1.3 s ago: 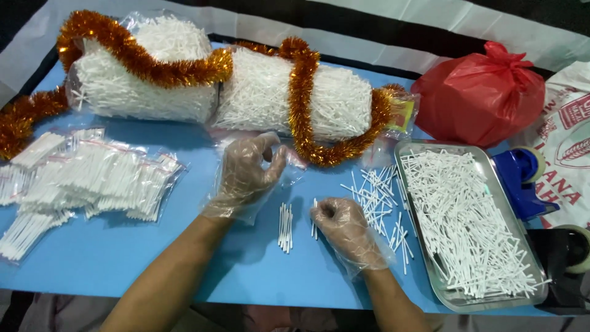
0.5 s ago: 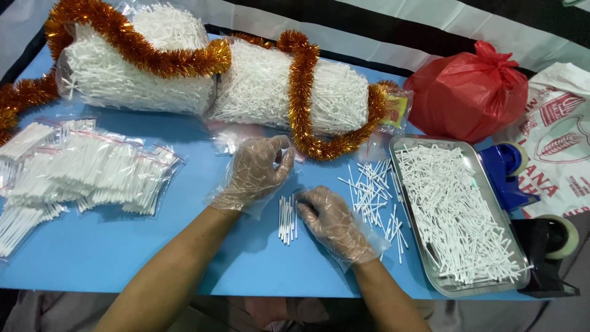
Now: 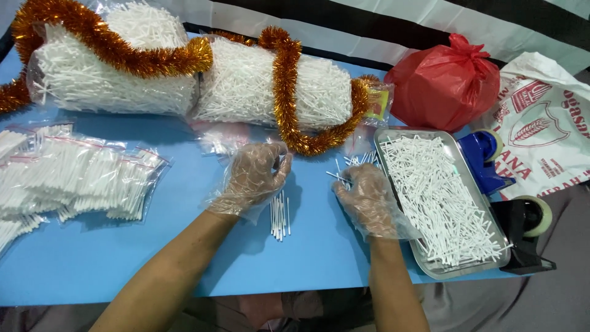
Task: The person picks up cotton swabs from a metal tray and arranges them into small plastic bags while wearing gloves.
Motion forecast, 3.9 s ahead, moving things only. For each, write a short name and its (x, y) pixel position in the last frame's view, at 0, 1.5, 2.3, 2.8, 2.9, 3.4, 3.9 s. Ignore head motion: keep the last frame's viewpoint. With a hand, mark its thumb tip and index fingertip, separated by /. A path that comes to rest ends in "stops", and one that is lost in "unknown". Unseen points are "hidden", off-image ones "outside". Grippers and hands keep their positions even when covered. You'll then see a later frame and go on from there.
white cotton swab: hidden (308, 155) (317, 157) (293, 194) (295, 206) stops
left hand: (286, 152)/(284, 159) (301, 148)/(301, 145) (322, 166)/(318, 170) (297, 144)/(297, 154) stops
right hand: (339, 179)/(344, 175) (321, 153)/(318, 157) (312, 159)/(311, 167) (298, 200)/(302, 207) (299, 196)/(298, 201) (309, 190)/(301, 188) (321, 189)/(312, 189)

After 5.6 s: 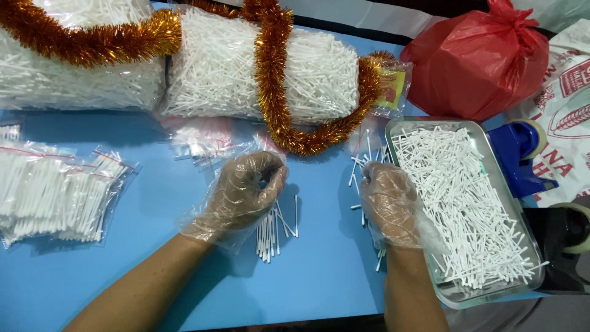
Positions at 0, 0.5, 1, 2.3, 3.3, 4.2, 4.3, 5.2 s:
white cotton swab: hidden (330, 177) (303, 200) hidden hidden hidden hidden hidden
white cotton swab: hidden hidden hidden (340, 181) (316, 158) (322, 175) (320, 174) hidden
white cotton swab: hidden hidden hidden hidden (339, 171) (323, 180) (323, 176) (317, 213)
left hand: (285, 165)/(286, 176) (283, 166)/(284, 174) (282, 165)/(283, 173) (299, 181)/(301, 180) (298, 169)/(296, 165) (313, 192)/(312, 195) (313, 194)/(312, 199) (281, 173)/(282, 174)
right hand: (367, 175)/(365, 171) (341, 169)/(338, 165) (309, 209)/(311, 209) (339, 187)/(334, 187) (339, 166)/(343, 169) (323, 175)/(323, 173) (318, 176)/(319, 180) (319, 188)/(323, 193)

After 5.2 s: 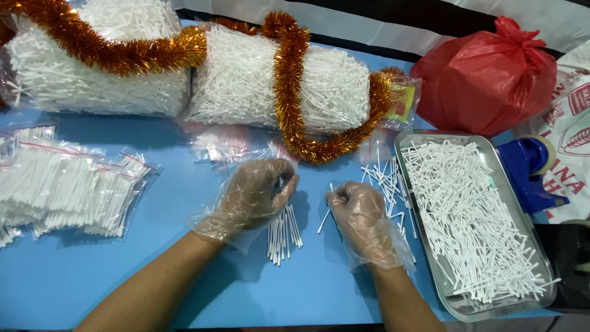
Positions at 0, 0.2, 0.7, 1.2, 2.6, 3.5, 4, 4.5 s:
white cotton swab: (325, 218) (314, 223) (300, 225) hidden hidden hidden hidden hidden
white cotton swab: hidden hidden hidden hidden (326, 193) (323, 197) (316, 194) (301, 217)
right hand: (328, 194)/(332, 199) (314, 202)/(313, 203) (303, 210)/(300, 211) (374, 199)/(374, 193) (362, 185)/(358, 182) (343, 197)/(330, 187) (328, 197)/(329, 200) (304, 209)/(300, 214)

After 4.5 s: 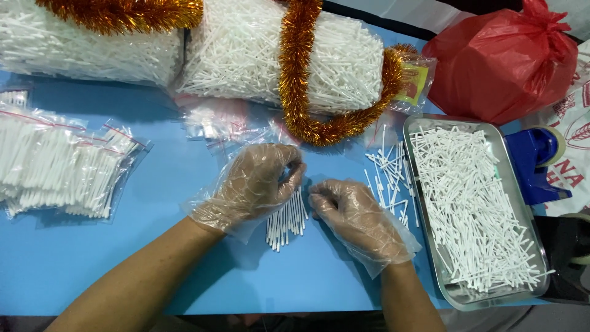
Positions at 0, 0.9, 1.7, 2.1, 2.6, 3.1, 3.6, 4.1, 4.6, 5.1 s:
white cotton swab: hidden (363, 199) (363, 199) (342, 193) (326, 194) (325, 203) (325, 203) (316, 207) (298, 211) hidden
white cotton swab: hidden hidden hidden hidden hidden (359, 176) (333, 195) (318, 205) (300, 209) hidden
left hand: (298, 167)/(298, 165) (298, 174)/(302, 170) (300, 178)/(298, 170) (303, 177)/(304, 172) (299, 176)/(302, 172) (302, 173)/(307, 171) (301, 175)/(304, 170) (277, 191)/(276, 194) (271, 214)/(266, 217) (276, 196)/(273, 199)
right hand: (307, 197)/(302, 201) (372, 188)/(370, 176) (359, 181)/(357, 183) (353, 187)/(344, 176) (341, 193)/(342, 200) (364, 182)/(365, 189) (354, 174)/(355, 197) (323, 189)/(324, 221) (307, 201)/(302, 216) (313, 191)/(306, 193)

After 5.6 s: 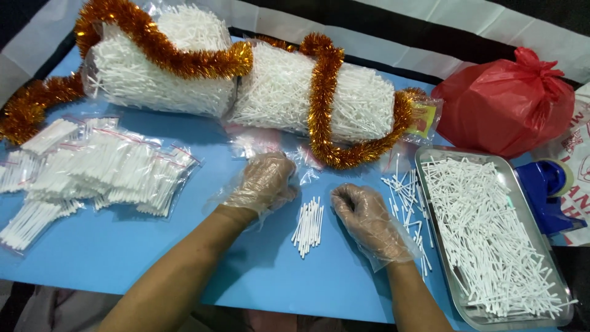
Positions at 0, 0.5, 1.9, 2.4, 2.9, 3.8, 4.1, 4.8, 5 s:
small clear zip bag: (293, 168) (319, 160) (329, 162) (330, 161) (332, 162) (347, 166) (343, 160) (337, 164) (336, 178)
left hand: (295, 198)/(287, 182) (321, 165)/(325, 172) (332, 182)/(329, 141) (334, 178)/(332, 145) (340, 189)/(339, 148) (337, 172)/(343, 172) (327, 179)/(327, 186) (340, 201)/(350, 149) (337, 199)/(340, 169)
right hand: (330, 197)/(330, 199) (340, 181)/(337, 169) (336, 166)/(336, 177) (335, 168)/(331, 179) (340, 172)/(338, 183) (338, 172)/(335, 182) (345, 176)/(344, 179) (339, 176)/(335, 184) (338, 178)/(333, 181)

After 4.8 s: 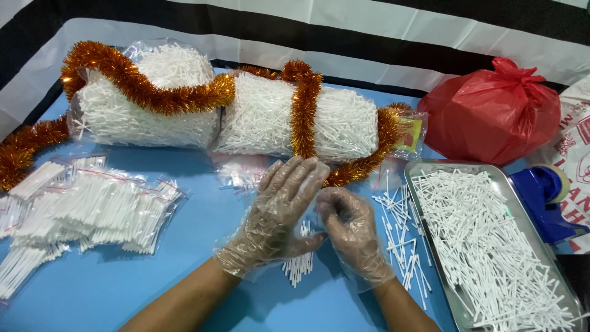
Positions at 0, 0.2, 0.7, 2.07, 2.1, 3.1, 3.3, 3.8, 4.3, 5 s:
small clear zip bag: (313, 189) (315, 202) (310, 200) (296, 190) (296, 189) (294, 198) (293, 197) (292, 191) (305, 207) (294, 200)
bunch of white cotton swabs: (299, 258) (299, 258) (299, 258) (299, 258) (299, 258) (298, 244) (295, 246) (318, 232) (316, 218) (292, 203)
left hand: (324, 225)/(326, 172) (321, 222)/(319, 192) (316, 209)/(316, 173) (308, 203)/(301, 176) (307, 203)/(300, 176) (303, 210)/(285, 188) (301, 213)/(285, 187) (301, 213)/(289, 185) (314, 222)/(299, 197) (313, 209)/(297, 195)
right hand: (319, 199)/(315, 208) (319, 201)/(314, 205) (327, 197)/(329, 198) (333, 207)/(334, 212) (330, 214)/(333, 216) (303, 251)/(311, 251) (309, 249)/(313, 253) (324, 243)/(322, 250) (327, 217)/(329, 236) (311, 186)/(316, 175)

